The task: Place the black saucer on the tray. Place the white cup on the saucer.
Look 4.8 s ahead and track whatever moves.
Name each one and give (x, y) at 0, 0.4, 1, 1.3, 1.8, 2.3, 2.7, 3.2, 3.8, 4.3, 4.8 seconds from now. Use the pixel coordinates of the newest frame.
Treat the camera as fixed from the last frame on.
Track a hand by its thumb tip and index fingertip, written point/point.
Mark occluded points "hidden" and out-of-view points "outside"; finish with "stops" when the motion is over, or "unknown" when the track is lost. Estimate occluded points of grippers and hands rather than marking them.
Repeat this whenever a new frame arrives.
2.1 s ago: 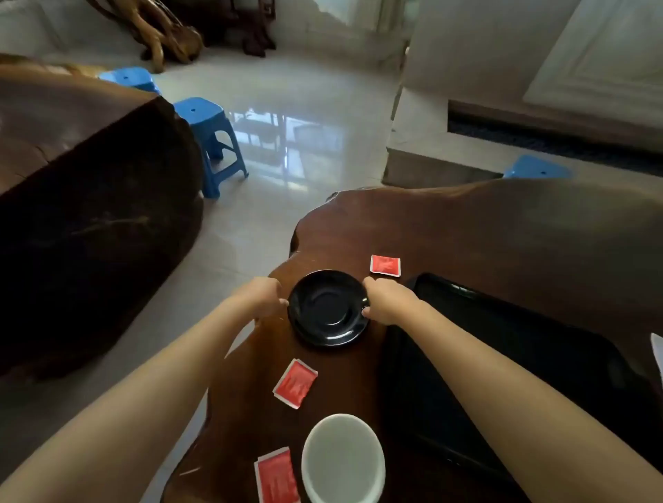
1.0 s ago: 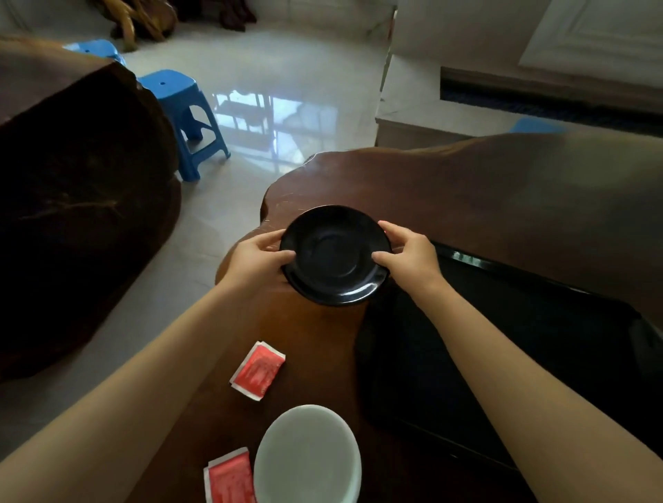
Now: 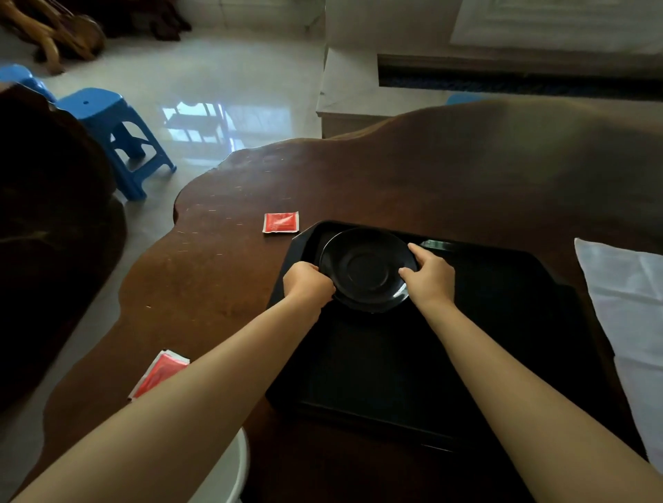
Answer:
black saucer: (368, 269) (367, 268) (369, 286) stops
white cup: (227, 474) (227, 474) (227, 474) (227, 474) (216, 450) (283, 401) (369, 271) (378, 248) (369, 251) stops
left hand: (326, 288)/(327, 279) (335, 285)/(331, 278) (208, 365)/(228, 332) (146, 443)/(168, 414) (157, 448)/(186, 424) (210, 408)/(238, 386) (320, 275)/(332, 259) (350, 261)/(357, 244) (344, 265)/(344, 245) (337, 269)/(341, 246) (342, 262)/(343, 267)
right hand: (404, 267)/(412, 241) (404, 266)/(414, 240) (376, 342)/(392, 296) outside/(255, 453) outside/(243, 494) (334, 464)/(338, 421) (427, 299)/(422, 274) (426, 261)/(416, 257) (416, 264)/(408, 261) (418, 270)/(423, 241) (572, 327)/(572, 286)

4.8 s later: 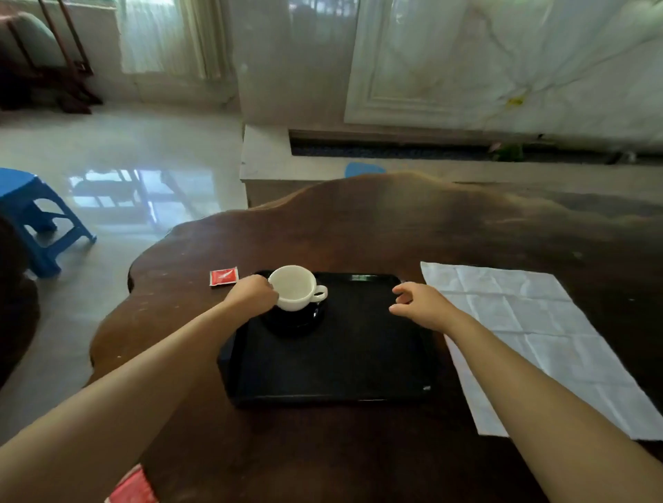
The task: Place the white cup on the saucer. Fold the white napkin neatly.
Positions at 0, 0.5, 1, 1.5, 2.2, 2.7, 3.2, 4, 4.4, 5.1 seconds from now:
white napkin: (534, 337) (534, 337) (545, 341) (565, 376) (550, 388) (544, 368) (546, 370) (584, 362) (561, 334) (521, 342)
left hand: (270, 293)/(271, 297) (451, 333)/(447, 337) (518, 405)/(507, 380) (488, 397)/(477, 386) (511, 411)/(491, 380) (488, 372)/(473, 347) outside/(538, 465) (520, 430)/(517, 418) (457, 299)/(459, 303) (432, 311)/(424, 302)
right hand: (389, 307)/(392, 288) (546, 372)/(545, 352) (572, 415)/(568, 402) (557, 450)/(561, 443) (566, 443)/(554, 426) (616, 416)/(607, 388) (658, 452)/(627, 410) outside (615, 295)/(615, 300) (563, 299)/(561, 303)

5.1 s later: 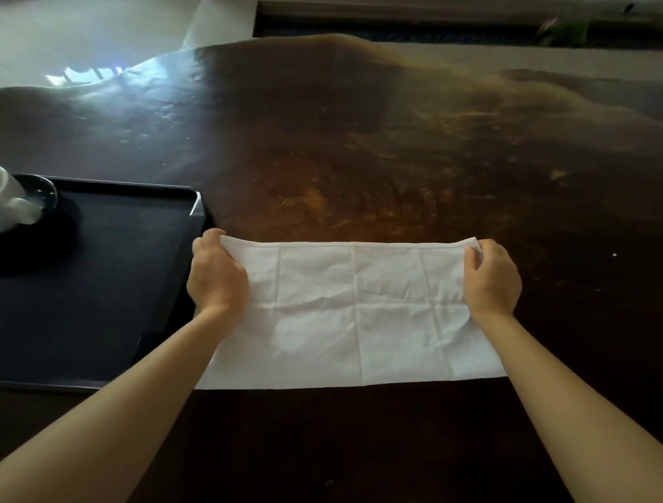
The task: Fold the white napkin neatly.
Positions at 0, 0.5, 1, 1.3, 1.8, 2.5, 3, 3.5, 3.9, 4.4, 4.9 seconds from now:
white napkin: (354, 311) (354, 310) (354, 310) (354, 310) (354, 310) (354, 310) (357, 307) (369, 288) (365, 280) stops
left hand: (219, 250)/(218, 234) (306, 280)/(294, 247) (398, 300)/(386, 262) (315, 319)/(294, 278) (259, 326)/(240, 284) (214, 381)/(230, 361) (218, 361)/(218, 362) (226, 253)/(227, 257) (235, 245)/(227, 250) (328, 266)/(326, 232) (292, 266)/(266, 231)
right hand: (476, 245)/(477, 251) (331, 280)/(331, 248) (434, 276)/(445, 246) (435, 278)/(445, 247) (283, 324)/(290, 283) (482, 407)/(465, 354) (517, 382)/(502, 368) (522, 271)/(516, 278) (495, 255)/(501, 263) (330, 262)/(332, 234) (414, 268)/(424, 239)

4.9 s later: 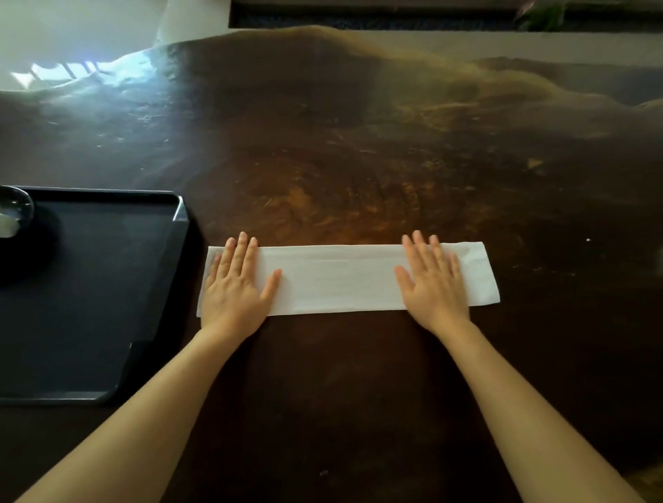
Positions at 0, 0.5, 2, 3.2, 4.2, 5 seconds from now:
white napkin: (347, 278) (347, 278) hidden (347, 356) (348, 330) (347, 327)
right hand: (398, 264)/(408, 235) (434, 263)/(444, 234) unknown

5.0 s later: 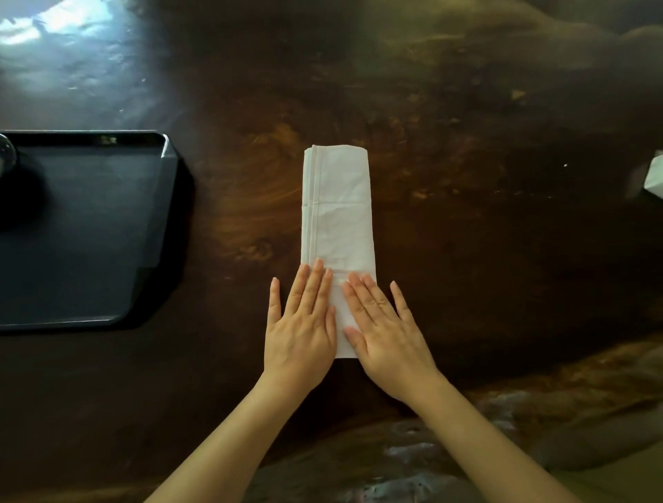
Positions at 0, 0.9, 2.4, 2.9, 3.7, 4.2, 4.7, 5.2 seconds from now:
white napkin: (339, 249) (338, 246) (341, 282) (342, 283) (341, 283) (341, 283) (339, 283) (339, 256)
left hand: (331, 307)/(324, 270) (332, 307)/(323, 271) (332, 274)/(325, 245) (331, 276)/(329, 255) (325, 273)/(325, 269) (298, 274)/(309, 237) (319, 293)/(334, 261) (297, 283)/(332, 266)
right hand: (345, 325)/(346, 283) (327, 158)/(333, 151) (374, 272)/(355, 251) (369, 263)/(364, 251) (360, 250)/(363, 213) (350, 380)/(345, 307) (366, 362)/(356, 341) (366, 262)/(356, 260)

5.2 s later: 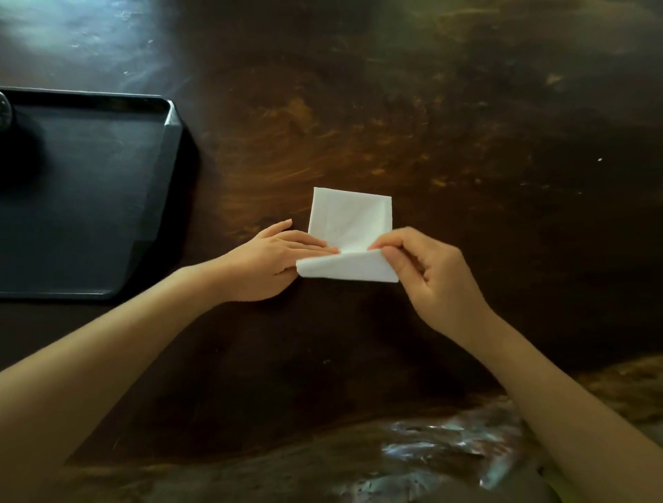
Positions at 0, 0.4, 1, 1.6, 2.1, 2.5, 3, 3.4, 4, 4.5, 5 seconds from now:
white napkin: (350, 241) (340, 220) (361, 236) (360, 231) (361, 233) (361, 233) (352, 231) (345, 234) (334, 231) (340, 230) (348, 223)
left hand: (302, 267)/(341, 251) (321, 225)/(329, 229) (336, 216)/(328, 209) (328, 215)/(319, 217) (347, 226)/(347, 191) (351, 230)/(347, 188) (292, 244)/(276, 213) (344, 249)/(314, 244) (311, 198)/(318, 201) (322, 189)/(302, 206) (341, 208)/(330, 210)
right hand: (380, 249)/(369, 247) (366, 207)/(375, 196) (378, 248)/(387, 253) (389, 235)/(397, 236) (361, 234)/(376, 194) (368, 242)/(386, 198) (366, 232)/(392, 196) (361, 207)/(360, 196) (352, 182)/(354, 210) (365, 192)/(359, 225) (377, 179)/(368, 210)

